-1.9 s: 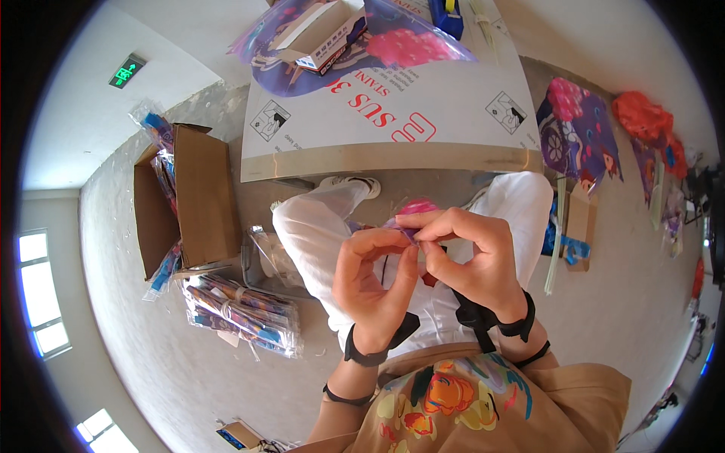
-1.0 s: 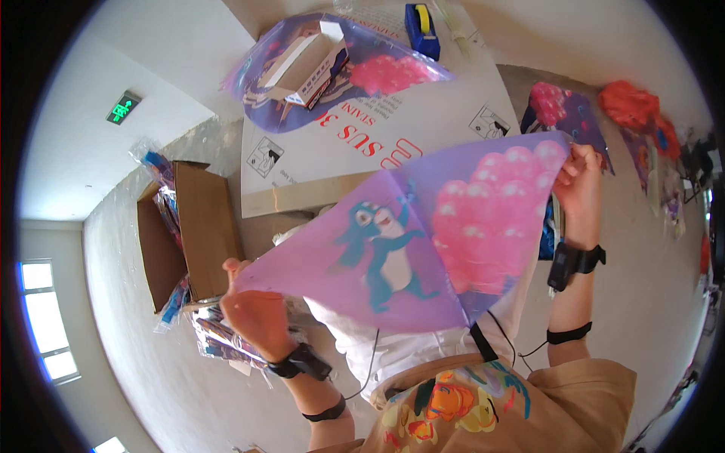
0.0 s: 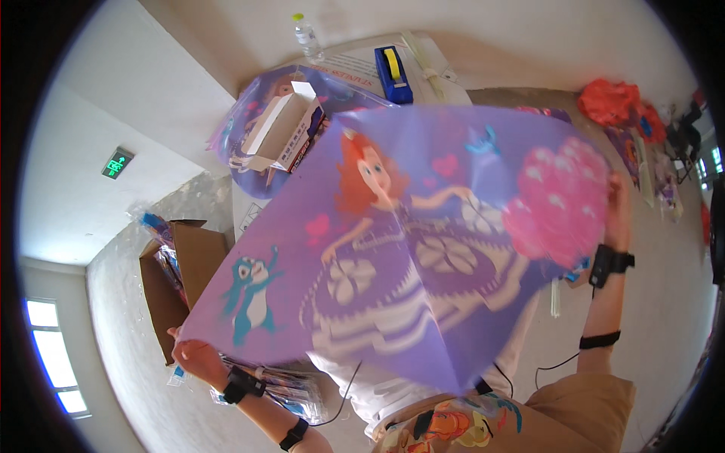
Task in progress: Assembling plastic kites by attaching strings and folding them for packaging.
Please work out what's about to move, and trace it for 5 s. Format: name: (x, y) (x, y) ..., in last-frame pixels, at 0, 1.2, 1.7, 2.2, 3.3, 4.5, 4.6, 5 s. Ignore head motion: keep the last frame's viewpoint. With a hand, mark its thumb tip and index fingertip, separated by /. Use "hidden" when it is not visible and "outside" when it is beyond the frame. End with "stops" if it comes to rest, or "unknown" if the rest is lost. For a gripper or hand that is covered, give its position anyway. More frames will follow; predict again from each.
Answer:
purple princess kite sheet: (410, 249) (408, 183) (412, 196) (407, 193) (406, 200) (403, 196) (402, 197) (399, 190)
left hand: (183, 339)/(177, 324) (387, 239)/(378, 207) (399, 286)/(394, 254) (404, 244)/(401, 221) (378, 245)/(376, 220) (338, 243)/(321, 227) (337, 239)/(319, 224) (370, 230)/(362, 208)
right hand: (615, 175)/(609, 172) (438, 224)/(434, 193) (459, 231)/(461, 222) (415, 233)/(408, 215) (430, 228)/(439, 201) (481, 212)/(496, 188) (482, 209)/(497, 187) (416, 139)/(420, 126)

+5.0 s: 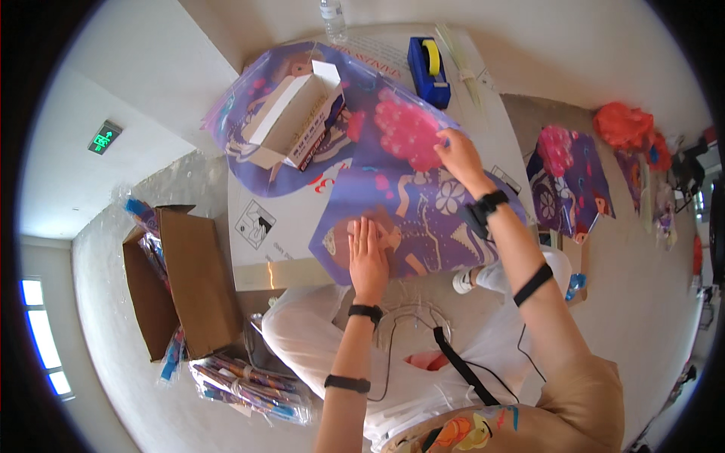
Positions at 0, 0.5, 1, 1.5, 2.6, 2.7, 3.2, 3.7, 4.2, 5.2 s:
left hand: (378, 246)/(371, 222) (381, 252)/(372, 226) (378, 255)/(369, 228) (385, 241)/(369, 219) (346, 252)/(325, 233) (345, 251)/(322, 232) (378, 244)/(362, 220) (347, 233)/(320, 215) (382, 209)/(361, 187) (323, 213)/(292, 199)
right hand: (437, 148)/(442, 134) (406, 135)/(417, 111) (403, 104)/(408, 101) (408, 140)/(411, 113) (475, 216)/(492, 191) (474, 215)/(493, 191) (450, 228)/(460, 202) (451, 217)/(464, 192) (387, 201)/(394, 173) (503, 169)/(516, 155)

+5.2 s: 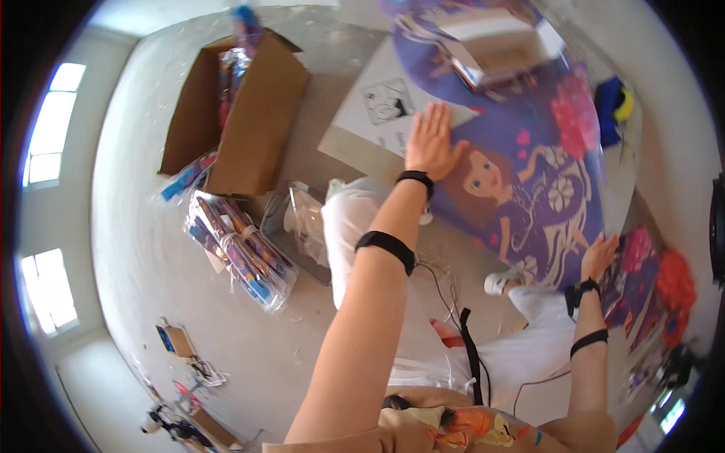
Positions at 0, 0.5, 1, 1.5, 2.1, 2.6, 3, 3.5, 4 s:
thin white kite rod: hidden hidden hidden hidden (187, 259) (253, 287) (262, 285) (231, 294) (224, 302)
left hand: (460, 142)/(439, 107) (310, 194)/(307, 185) (338, 196)/(337, 194) (336, 192)/(336, 193) (171, 283)/(159, 280) (230, 300)/(223, 294) (233, 299)/(225, 294) (194, 322)/(191, 319) (158, 411)/(144, 393)
right hand: (598, 229)/(612, 227) (546, 276)/(546, 271) (509, 299)/(513, 282) (509, 310)/(511, 295) (447, 294)/(445, 288) (382, 259)/(388, 253) (391, 263)/(398, 262) (447, 276)/(451, 276) (419, 324)/(420, 313)

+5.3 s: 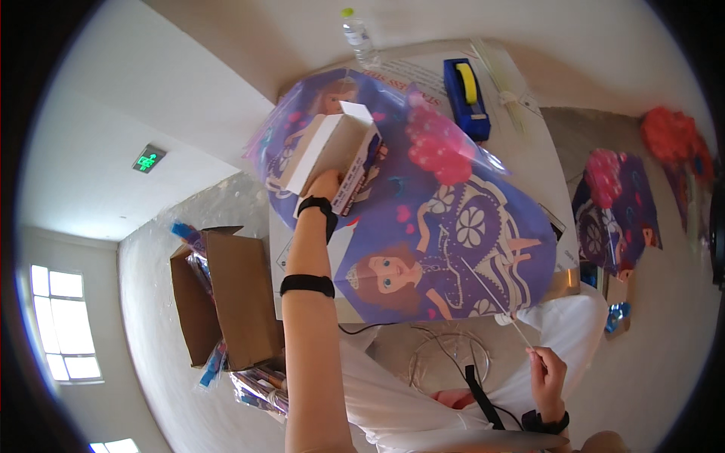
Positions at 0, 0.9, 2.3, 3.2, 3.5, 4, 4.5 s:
thin white kite rod: (504, 313) (594, 373) (431, 429) (450, 428) (444, 429) (445, 427) (449, 424)
small translucent rod connector: hidden hidden (368, 428) (383, 426) (374, 421) (363, 415) (370, 411)
left hand: (347, 183)/(342, 180) (297, 184)/(302, 179) (367, 433)/(369, 421) (386, 428)/(386, 419) (375, 422)/(375, 415) (361, 418)/(360, 411) (368, 414)/(366, 402)
right hand: (532, 353)/(530, 351) (584, 396)/(586, 384) (505, 423)/(498, 422) (516, 426)/(511, 423) (517, 427)/(509, 425) (516, 427)/(504, 426) (508, 427)/(501, 424)

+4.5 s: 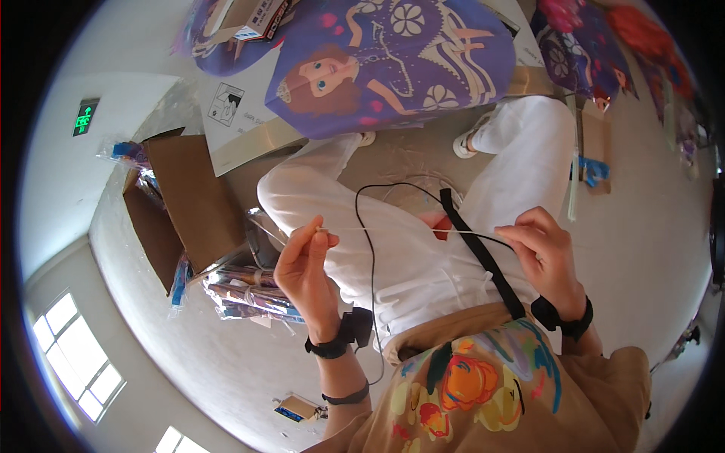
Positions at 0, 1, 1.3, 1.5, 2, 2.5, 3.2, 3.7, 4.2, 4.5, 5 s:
thin white kite rod: (431, 230) (427, 226) (440, 217) (430, 210) (408, 104) (355, 69) stops
small translucent rod connector: (321, 230) (321, 228) (347, 219) (390, 214) hidden hidden hidden hidden hidden hidden hidden
left hand: (319, 235)/(313, 217) (321, 233)/(326, 221) (343, 221)/(346, 217) (381, 218)/(385, 211) (427, 140)/(421, 125) (340, 101)/(325, 77) (331, 101)/(319, 81) (331, 102)/(318, 80) (331, 102)/(319, 81) (332, 102)/(320, 81) (326, 97)/(318, 78)
right hand: (513, 238)/(502, 229) (523, 224)/(513, 218) (515, 216)/(513, 213) (508, 204)/(504, 201) (452, 100)/(438, 93) (372, 68)/(366, 65) stops

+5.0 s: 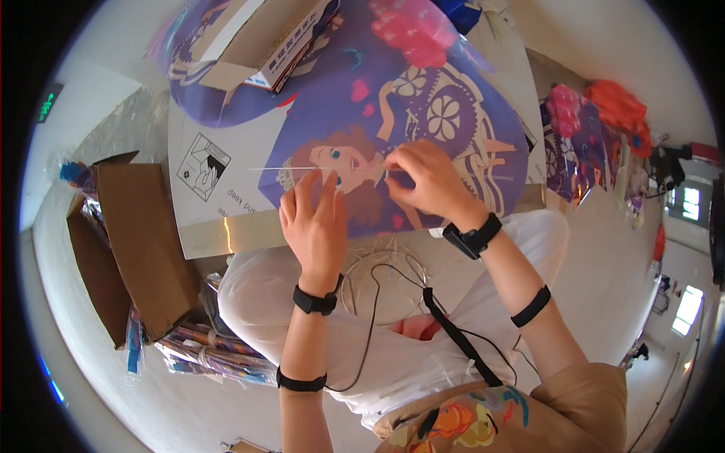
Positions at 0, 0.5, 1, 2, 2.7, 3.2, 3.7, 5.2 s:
thin white kite rod: (379, 170) (422, 224) (510, 227) (503, 258) (479, 294) (473, 336) (468, 329) (378, 164)
small translucent rod connector: hidden hidden hidden hidden (346, 248) (373, 348) (363, 301) hidden
left hand: (336, 197)/(332, 173) (400, 242)/(413, 226) (303, 164)/(301, 152) (254, 63)/(247, 65) (332, 252)/(343, 219) (360, 358)/(377, 338) (355, 309)/(362, 289) (323, 204)/(301, 176)
right hand: (395, 176)/(397, 168) (423, 234)/(430, 206) (546, 244)/(546, 227) (535, 282)/(532, 272) (530, 309)/(526, 304) (522, 328)/(517, 325) (527, 333)/(522, 331) (400, 160)/(400, 159)

